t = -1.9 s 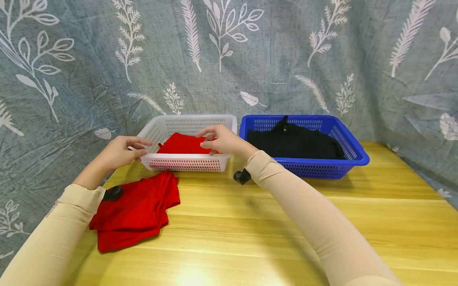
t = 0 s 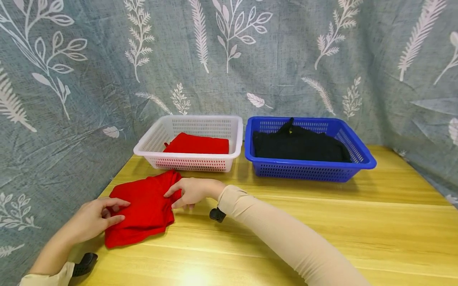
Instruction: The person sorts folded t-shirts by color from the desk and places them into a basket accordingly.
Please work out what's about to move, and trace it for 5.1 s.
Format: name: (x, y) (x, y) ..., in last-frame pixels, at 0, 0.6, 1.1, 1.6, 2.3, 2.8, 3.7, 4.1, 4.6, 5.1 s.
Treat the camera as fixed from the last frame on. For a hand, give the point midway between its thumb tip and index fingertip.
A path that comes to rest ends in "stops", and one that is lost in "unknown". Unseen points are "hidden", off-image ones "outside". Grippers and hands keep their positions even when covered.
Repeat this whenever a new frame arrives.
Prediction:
folded red t-shirt: (142, 207) (152, 209) (168, 209) (175, 211) (183, 212) stops
left hand: (137, 210) (148, 211) (163, 212) (169, 212) (177, 212) (173, 208) (168, 196) (170, 196) (175, 197) (181, 198)
right hand: (177, 201) (186, 205) (202, 208) (208, 210) (217, 212) (218, 213) (214, 196) (212, 195) (210, 194) (205, 195)

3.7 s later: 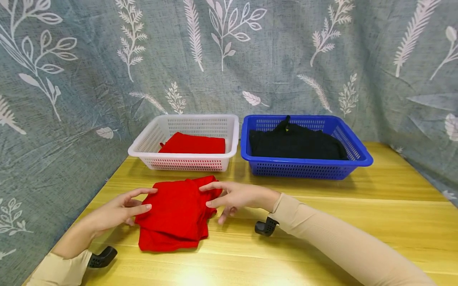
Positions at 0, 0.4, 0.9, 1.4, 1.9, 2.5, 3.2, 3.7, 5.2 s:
folded red t-shirt: (177, 213) (177, 213) (177, 212) (179, 212) (177, 209) (177, 201) (175, 187) (176, 168) (186, 135)
left hand: (163, 197) (165, 197) (170, 197) (176, 199) (174, 194) (171, 187) (171, 174) (171, 155) (181, 124)
right hand: (209, 196) (208, 195) (206, 194) (201, 196) (201, 197) (203, 189) (204, 174) (205, 154) (211, 122)

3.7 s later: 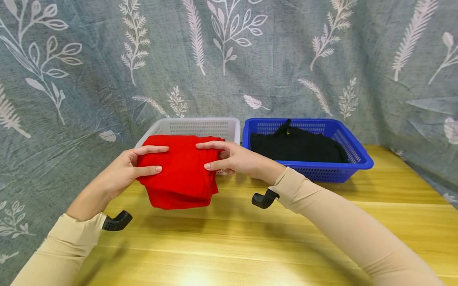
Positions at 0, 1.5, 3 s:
folded red t-shirt: (178, 170) (188, 138) (194, 130)
left hand: (174, 158) (184, 127) (188, 125)
right hand: (207, 157) (213, 125) (215, 122)

